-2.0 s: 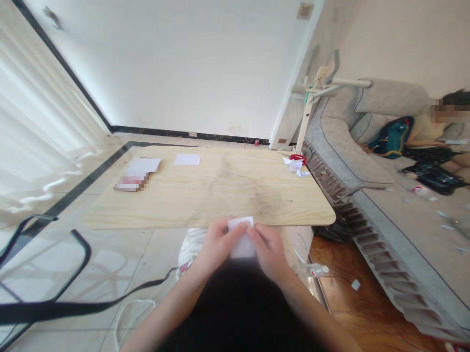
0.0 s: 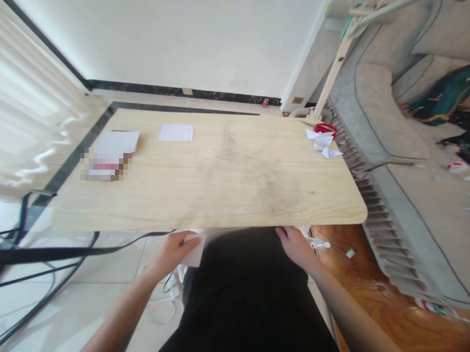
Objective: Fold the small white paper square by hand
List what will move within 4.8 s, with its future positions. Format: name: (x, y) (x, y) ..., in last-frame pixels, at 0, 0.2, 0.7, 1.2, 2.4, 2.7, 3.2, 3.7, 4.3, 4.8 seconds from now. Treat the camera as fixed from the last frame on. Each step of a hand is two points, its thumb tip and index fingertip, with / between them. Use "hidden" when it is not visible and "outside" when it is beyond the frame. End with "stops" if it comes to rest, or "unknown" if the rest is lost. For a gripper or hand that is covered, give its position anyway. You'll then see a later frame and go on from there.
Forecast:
small white paper square: (193, 250) (211, 267) (229, 222) (268, 240) (259, 243) (261, 250) (250, 238) (250, 238) (245, 238) (251, 243)
left hand: (202, 244)/(202, 250) (218, 246)/(216, 261) (231, 212)/(228, 227) (271, 222)/(267, 235) (253, 237)/(256, 251) (256, 244)/(259, 253) (245, 234)/(247, 242) (244, 232)/(243, 244) (238, 233)/(240, 244) (244, 237)/(241, 252)
right hand: (276, 229)/(270, 228) (267, 246)/(259, 235) (248, 243)/(244, 243) (279, 245)/(287, 253) (274, 222)/(276, 244) (279, 227)/(282, 250) (261, 238)/(266, 261) (261, 239)/(264, 262) (258, 246)/(260, 269) (274, 237)/(269, 257)

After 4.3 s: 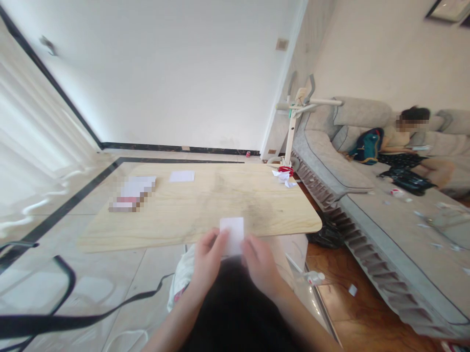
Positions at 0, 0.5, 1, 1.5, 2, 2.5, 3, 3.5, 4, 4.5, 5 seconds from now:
small white paper square: (232, 237) (236, 238) (238, 247) (235, 254) (235, 248) (240, 244) (240, 251) (236, 257) stops
left hand: (227, 230)/(229, 243) (231, 233)/(230, 248) (232, 234)/(230, 248) (234, 236)/(233, 247) (224, 234)/(225, 234) (233, 242)/(240, 235) (235, 245)/(238, 241) (232, 246)/(234, 247) (229, 244)/(231, 246) stops
right hand: (241, 241)/(244, 259) (250, 230)/(249, 248) (247, 232)/(249, 249) (246, 237)/(248, 246) (247, 234)/(247, 241) (246, 235)/(246, 237) (245, 238)/(244, 240) (241, 245)/(239, 244) stops

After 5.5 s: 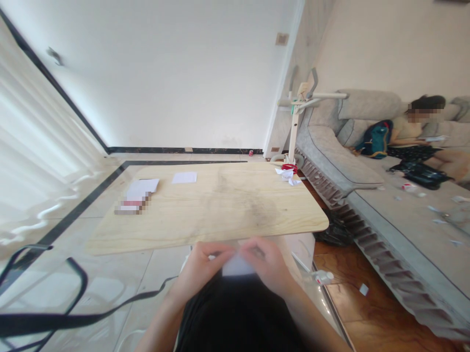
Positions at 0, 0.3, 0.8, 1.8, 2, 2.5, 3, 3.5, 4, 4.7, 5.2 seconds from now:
small white paper square: (238, 262) (238, 259) (240, 263) (240, 270) (240, 268) (239, 265) (241, 255) (243, 247) (242, 258) (240, 267) (240, 267)
right hand: (242, 250)/(241, 255) (243, 248)/(240, 248) (243, 247)/(236, 247) (243, 251)/(240, 253) (243, 250)/(240, 252) (245, 248)/(239, 248) (242, 251)/(239, 250) (249, 240)/(247, 251) (249, 242)/(246, 250) (243, 253)/(240, 252) (243, 252)/(241, 254)

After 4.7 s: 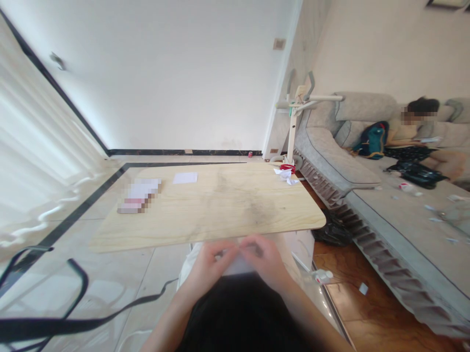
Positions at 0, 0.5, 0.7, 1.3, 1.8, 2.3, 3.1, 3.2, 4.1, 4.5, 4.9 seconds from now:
small white paper square: (239, 262) (240, 262) (239, 258) (241, 259) (241, 264) (242, 251) (239, 245) (238, 247) (241, 246) (243, 242) (241, 240)
left hand: (238, 248)/(242, 255) (235, 247)/(238, 250) (231, 245)/(236, 247) (235, 247)/(239, 250) (238, 248)/(240, 254) (237, 242)/(240, 247) (233, 239)/(234, 243) (232, 240)/(232, 245) (235, 242)/(234, 252) (232, 239)/(236, 239) (232, 244)/(235, 242)
right hand: (243, 249)/(240, 248) (243, 248)/(241, 249) (244, 245)/(243, 246) (245, 244)/(244, 249) (248, 244)/(247, 248) (249, 238)/(248, 239) (246, 243)/(247, 250) (245, 244)/(246, 249) (248, 240)/(248, 240) (248, 239)/(250, 246) (249, 245)/(247, 240)

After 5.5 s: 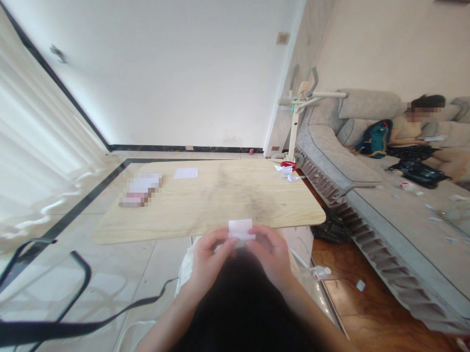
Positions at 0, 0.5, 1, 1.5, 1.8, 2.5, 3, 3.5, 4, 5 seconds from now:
small white paper square: (241, 233) (243, 235) (245, 238) (245, 240) (245, 239) (244, 240) (244, 242) stops
left hand: (235, 239)/(235, 246) (237, 234)/(233, 221) (241, 236)/(241, 249) (240, 236)/(241, 246) (239, 237)/(240, 252) (239, 236)/(239, 250) (237, 235)/(238, 251) (236, 236)/(236, 252) (236, 238)/(238, 253) (238, 240)/(239, 236)
right hand: (247, 241)/(249, 233) (248, 238)/(249, 221) (247, 236)/(246, 242) (247, 235)/(247, 244) (247, 236)/(247, 244) (247, 236)/(246, 245) (246, 238)/(249, 249) (246, 240)/(246, 231) (244, 242)/(240, 238) (246, 240)/(244, 235)

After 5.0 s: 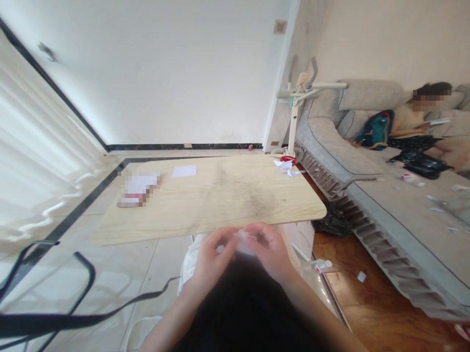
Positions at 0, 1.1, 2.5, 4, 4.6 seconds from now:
left hand: (237, 237)/(239, 234) (238, 239)/(241, 238) (242, 241)/(244, 241) (229, 243)/(232, 265) (232, 246)/(229, 264)
right hand: (246, 237)/(243, 232) (247, 237)/(245, 233) (251, 231)/(250, 235) (244, 247)/(236, 247) (244, 249)/(234, 248)

